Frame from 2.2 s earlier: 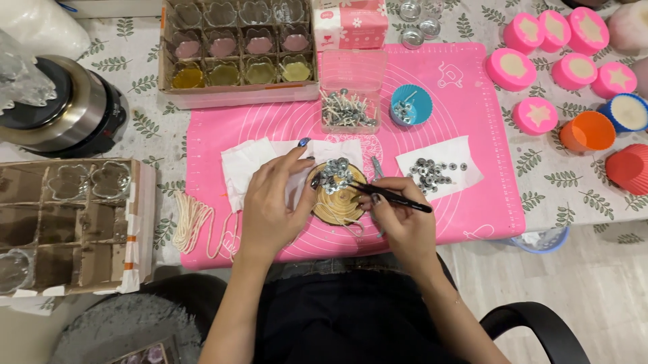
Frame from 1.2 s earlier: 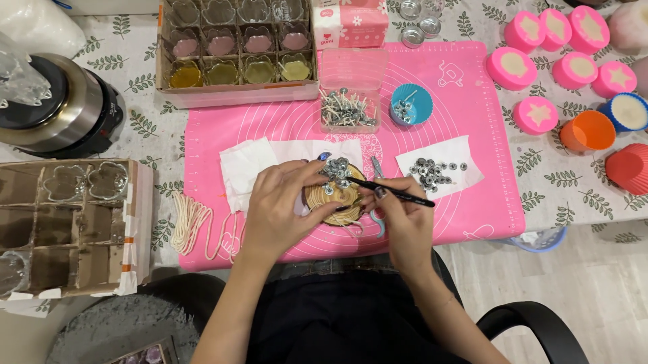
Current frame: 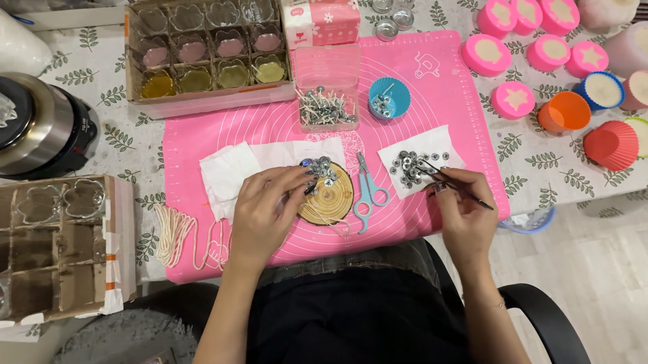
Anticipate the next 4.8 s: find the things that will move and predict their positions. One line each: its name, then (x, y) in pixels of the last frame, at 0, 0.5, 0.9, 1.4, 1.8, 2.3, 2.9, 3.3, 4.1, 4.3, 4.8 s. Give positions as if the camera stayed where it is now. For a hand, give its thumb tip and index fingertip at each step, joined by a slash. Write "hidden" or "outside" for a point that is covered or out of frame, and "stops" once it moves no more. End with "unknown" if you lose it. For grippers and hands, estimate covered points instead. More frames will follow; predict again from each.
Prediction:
black tweezers: (458, 186) (491, 163) (478, 164) stops
short white wick string: (334, 220) (334, 220) (334, 220) (330, 218) (343, 201) (329, 197) (332, 199) (336, 217) (342, 226) stops
small metal wick tab: (312, 180) (307, 186) (291, 169) (285, 166) (313, 172) (321, 179) (325, 183) (330, 193) (329, 196) (329, 196) hidden
left hand: (304, 192)/(303, 170) (298, 193)/(296, 181) (285, 183)/(280, 166) (282, 179)/(278, 160) (303, 190)/(310, 175) (312, 194)/(325, 183) (315, 195)/(326, 184) (323, 207)/(322, 189) (324, 208)/(321, 195) (322, 208)/(319, 195) (327, 206)/(327, 195)
right hand: (442, 188)/(448, 174) (490, 171)/(495, 148) (442, 185)/(444, 161) (351, 213)/(349, 207) (355, 209)/(342, 204) (339, 206)/(333, 205) (340, 200)/(332, 202) (342, 199)/(335, 205) (340, 199)/(329, 204) (340, 199)/(328, 205) (341, 198)/(324, 197)

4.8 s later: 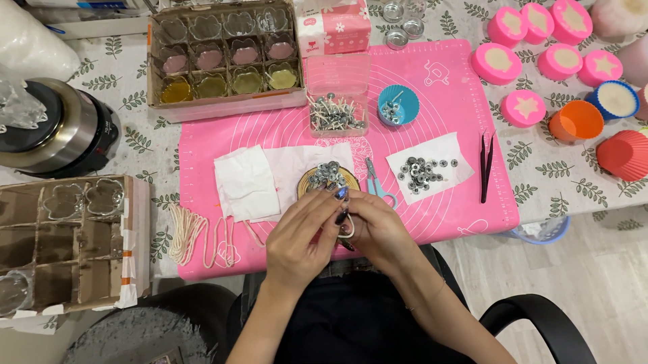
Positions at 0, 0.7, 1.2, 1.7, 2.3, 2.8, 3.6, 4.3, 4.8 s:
black tweezers: (485, 168) (485, 168) (485, 168) (483, 167) (352, 194) (343, 188) (350, 206) (352, 220) (339, 207)
short white wick string: (351, 227) (353, 233) (344, 225) hidden hidden hidden hidden hidden (322, 216)
small metal wick tab: hidden hidden (308, 184) (316, 182) (323, 177) (320, 176) (333, 181) (348, 190) (329, 191)
left hand: (333, 207)/(333, 196) (331, 222)/(326, 201) (294, 194)/(294, 184) (298, 193)/(317, 174) (299, 192)/(317, 172) (298, 191)/(315, 171) (326, 198)/(328, 173) (347, 203)/(352, 168) (235, 183)/(194, 170)
right hand: (347, 200)/(331, 198) (343, 209)/(331, 208) (349, 195)/(336, 200) (481, 178)/(493, 166) (365, 201)/(350, 187) (358, 202)/(356, 184) (354, 201)/(339, 207) (360, 208)/(344, 208) (350, 210)/(339, 206)

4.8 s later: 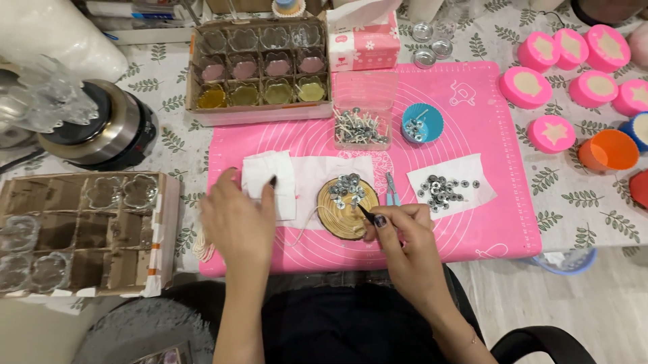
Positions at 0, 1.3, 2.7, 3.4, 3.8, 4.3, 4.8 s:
black tweezers: (371, 217) (340, 214) (350, 204) (357, 223) (363, 213) (513, 194) (525, 209)
folded white tissue: (269, 184) (337, 183) (321, 177) (258, 178) stops
small metal wick tab: (355, 201) hidden hidden hidden (350, 197) (306, 185) (318, 213)
left hand: (265, 187)/(230, 173) (325, 188)/(339, 177) (299, 197)/(309, 211) (335, 213)/(325, 172) (340, 205)/(342, 188) (301, 200)/(305, 178) (312, 220)/(327, 203)
right hand: (376, 221)/(364, 216) (344, 212)/(336, 220) (355, 200)/(342, 201) (361, 210)/(348, 213) (371, 217)/(366, 206) (514, 198)/(521, 190) (387, 225)/(383, 203)

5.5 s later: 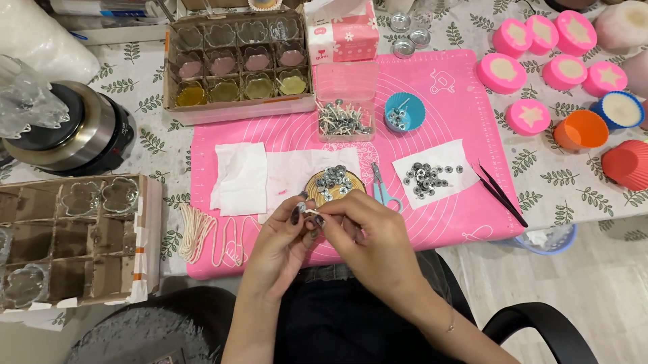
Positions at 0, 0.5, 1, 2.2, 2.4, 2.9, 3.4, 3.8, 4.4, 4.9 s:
short white wick string: (314, 213) (343, 224) (326, 209) (338, 206) (333, 204) (349, 203) (335, 198) (340, 195) (333, 196) (334, 186)
small metal wick tab: (301, 207) (317, 210) (325, 208) (337, 206) (331, 204) (325, 190) (320, 188) (308, 183) (322, 188) (318, 179)
left hand: (296, 216)/(301, 199) (312, 220)/(312, 202) (324, 221)/(321, 203) (336, 218)/(341, 199) (331, 216)/(336, 191) (312, 195)/(314, 188) (311, 193)/(310, 193) (299, 191)/(300, 173) (312, 200)/(312, 188) (307, 194)/(310, 181)
right hand: (325, 221)/(323, 213) (329, 222)/(330, 214) (340, 216)/(332, 208) (343, 213)/(339, 220) (340, 209)/(328, 207) (328, 204)/(331, 183) (321, 201)/(327, 185) (329, 199)/(334, 182) (386, 214)/(397, 188) (381, 207)/(389, 184)

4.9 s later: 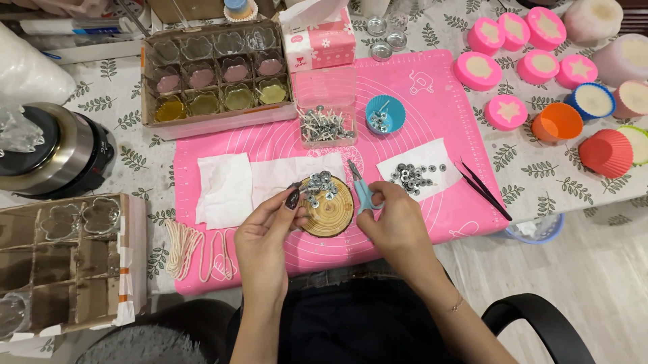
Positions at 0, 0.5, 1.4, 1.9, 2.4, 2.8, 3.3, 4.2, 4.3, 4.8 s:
light blue scissors: (362, 192) (345, 226) (341, 237) (388, 264) (413, 244) (388, 209) (355, 193) stops
short white wick string: (318, 194) (315, 202) (318, 207) (326, 218) (334, 229) (334, 229) (332, 233) (309, 207) (311, 207) (314, 201)
small metal wick tab: (301, 188) (300, 188) (306, 192) (354, 170) (342, 111) hidden hidden hidden hidden hidden
small metal wick tab: hidden hidden hidden hidden hidden hidden (300, 187) (297, 191) (298, 190) (312, 193)
left hand: (290, 205)/(293, 190) (291, 204)/(296, 190) (297, 208)/(299, 195) (341, 183)/(348, 162) (334, 117)/(334, 110) (294, 151)/(295, 142) (292, 192)/(291, 175) (291, 201)/(288, 192) (293, 200)/(288, 192) (305, 205)/(291, 185)
right hand: (365, 212)/(372, 189) (363, 232)/(326, 239) (344, 252)/(320, 235) (391, 279)/(360, 253) (408, 263)/(383, 233) (393, 233)/(387, 209) (346, 243)/(339, 230) (318, 217)/(315, 209) (320, 213)/(318, 209) (317, 205)/(322, 204)

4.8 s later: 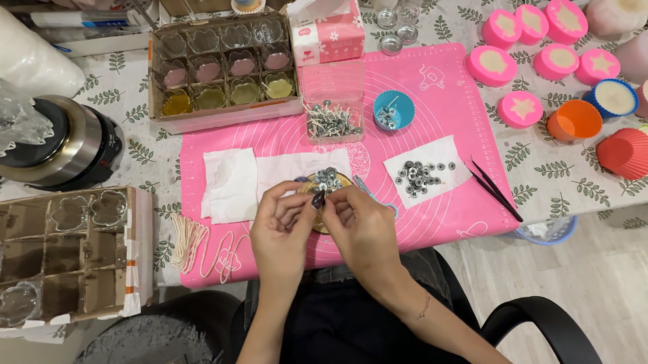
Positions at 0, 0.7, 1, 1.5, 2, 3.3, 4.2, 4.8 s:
light blue scissors: (363, 187) (363, 187) (363, 187) (363, 187) (370, 205) (355, 230) (337, 231) (330, 219)
short white wick string: (322, 200) (322, 203) (323, 197) (322, 198) (312, 196) (286, 186) (303, 182) (308, 182)
small metal wick tab: (320, 192) (316, 199) (317, 195) (322, 195) (308, 192) (306, 186) (307, 178) (312, 177)
left hand: (313, 204)/(299, 183) (291, 200)/(276, 165) (301, 201)/(286, 164) (317, 207)/(295, 173) (302, 198)/(284, 175) (297, 198)/(281, 185) (301, 190)/(285, 176) (305, 190)/(288, 176)
right hand: (325, 205)/(331, 203) (330, 212)/(331, 179) (333, 212)/(337, 171) (341, 216)/(342, 178) (384, 224)/(382, 203) (357, 244)/(369, 205) (341, 235)/(322, 235) (334, 216)/(314, 226)

